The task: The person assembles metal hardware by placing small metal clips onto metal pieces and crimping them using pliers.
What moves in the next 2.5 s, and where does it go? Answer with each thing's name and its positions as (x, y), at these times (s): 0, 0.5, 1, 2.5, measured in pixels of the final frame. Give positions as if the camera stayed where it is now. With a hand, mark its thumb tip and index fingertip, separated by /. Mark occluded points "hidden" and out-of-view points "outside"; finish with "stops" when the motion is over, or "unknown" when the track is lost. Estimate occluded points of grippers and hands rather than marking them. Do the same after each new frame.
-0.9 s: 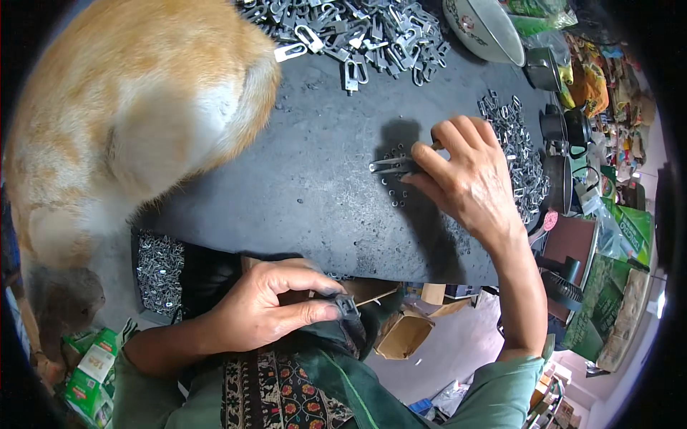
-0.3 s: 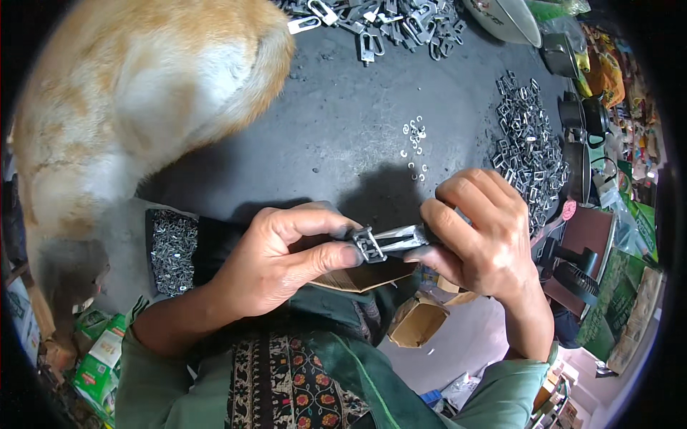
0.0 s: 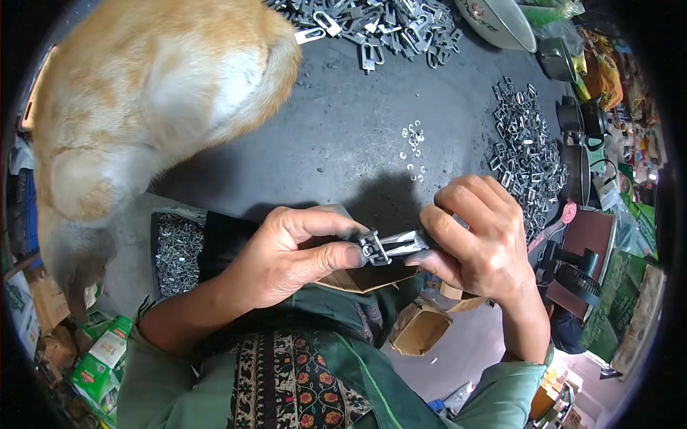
metal pliers: (413, 241) (419, 262) (415, 297) (504, 141)
metal buckle assembly: (370, 248) (370, 269) (372, 294) hidden
left hand: (364, 256)/(373, 244) (366, 280)/(376, 267) (386, 183)/(372, 142) (442, 135)/(432, 118)
right hand: (412, 256)/(436, 225) (426, 272)/(444, 244) (406, 303)/(427, 287) (506, 147)/(511, 136)

